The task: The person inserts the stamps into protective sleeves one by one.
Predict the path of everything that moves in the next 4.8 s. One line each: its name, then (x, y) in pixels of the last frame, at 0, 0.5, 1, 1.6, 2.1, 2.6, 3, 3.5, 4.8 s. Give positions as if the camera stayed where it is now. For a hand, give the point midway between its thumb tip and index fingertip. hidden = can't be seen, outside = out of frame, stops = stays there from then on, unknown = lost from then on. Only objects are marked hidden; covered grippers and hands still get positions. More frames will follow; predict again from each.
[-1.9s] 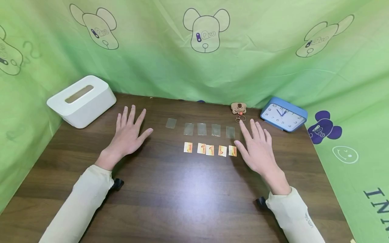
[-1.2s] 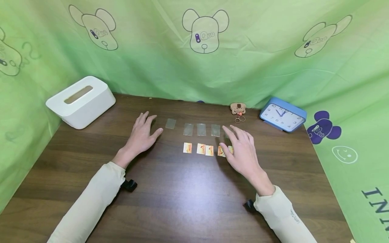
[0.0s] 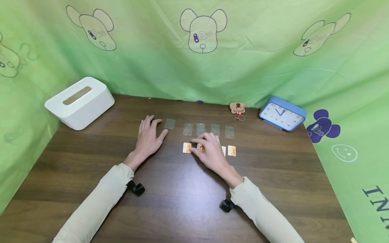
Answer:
orange and white stamp: (187, 148) (187, 148) (188, 149) (186, 152) (189, 148) (192, 142) (193, 137) stops
clear plastic sleeve: (170, 124) (170, 124) (170, 124) (171, 123) (174, 124) (181, 133) (184, 139) (186, 141) (187, 142)
left hand: (165, 125) (166, 125) (169, 123) (170, 126) (173, 127) (180, 135) (183, 140) (185, 142) (186, 143)
right hand: (192, 146) (189, 148) (190, 148) (189, 148) (194, 147) (198, 141) (201, 136) stops

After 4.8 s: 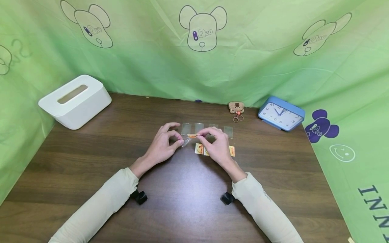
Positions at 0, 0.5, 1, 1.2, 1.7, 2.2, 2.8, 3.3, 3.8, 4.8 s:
clear plastic sleeve: (185, 142) (186, 142) (186, 141) (186, 141) (186, 142) (187, 140) (186, 140) (184, 134) stops

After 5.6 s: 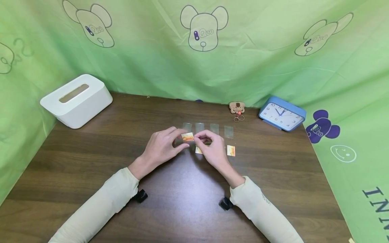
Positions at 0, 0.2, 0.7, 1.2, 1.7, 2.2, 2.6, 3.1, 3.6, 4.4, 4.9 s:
orange and white stamp: (188, 137) (190, 140) (190, 143) (185, 139) (174, 131) (170, 127) stops
clear plastic sleeve: (188, 137) (190, 140) (190, 143) (185, 138) (175, 130) (171, 126) stops
left hand: (190, 140) (190, 140) (190, 142) (185, 138) (174, 130) (169, 126) (168, 124) (168, 124) (168, 124) (174, 124) (182, 125)
right hand: (196, 138) (197, 138) (197, 139) (201, 139) (202, 145) (201, 148) (202, 147) (202, 147) (201, 145) (201, 147) (203, 143)

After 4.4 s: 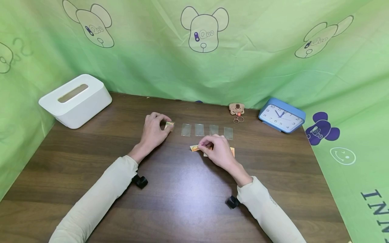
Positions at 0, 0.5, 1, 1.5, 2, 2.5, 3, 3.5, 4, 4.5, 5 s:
orange and white stamp: (195, 148) (196, 144) (196, 144) (196, 143) (197, 143) (198, 141) (198, 140) (198, 139) (198, 136) (197, 138) (197, 139)
clear plastic sleeve: (186, 130) (186, 130) (186, 130) (184, 130) (181, 128) (182, 131) (183, 133) (186, 136) (187, 138) stops
left hand: (173, 125) (181, 126) (188, 127) (187, 130) (186, 130) (185, 132) (183, 138) (186, 140) (187, 142) stops
right hand: (201, 148) (203, 145) (203, 143) (204, 143) (205, 142) (206, 141) (206, 140) (205, 139) (207, 138) (205, 139) (204, 140)

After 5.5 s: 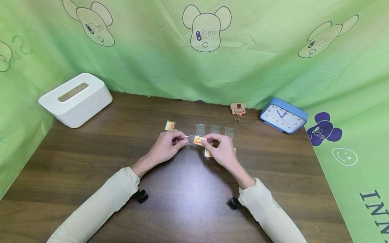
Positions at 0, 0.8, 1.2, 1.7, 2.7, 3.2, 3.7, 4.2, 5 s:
orange and white stamp: (199, 140) (199, 143) (198, 145) (198, 144) (194, 138) (194, 139) (192, 140) stops

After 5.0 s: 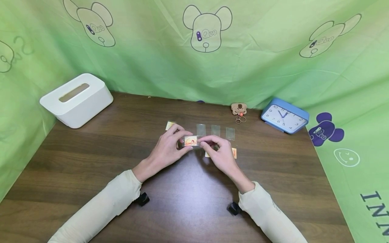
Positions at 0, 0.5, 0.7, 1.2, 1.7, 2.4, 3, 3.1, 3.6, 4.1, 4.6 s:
orange and white stamp: (191, 141) (189, 141) (189, 141) (194, 146) (194, 149) (186, 139) (183, 133) stops
clear plastic sleeve: (191, 141) (191, 141) (191, 141) (195, 145) (195, 148) (187, 137) (184, 131) stops
left hand: (194, 143) (194, 142) (194, 143) (196, 145) (194, 147) (185, 138) (181, 131) (181, 131) (180, 129) (181, 128) (186, 128)
right hand: (202, 143) (202, 142) (202, 141) (205, 140) (205, 139) (212, 143) (212, 150) stops

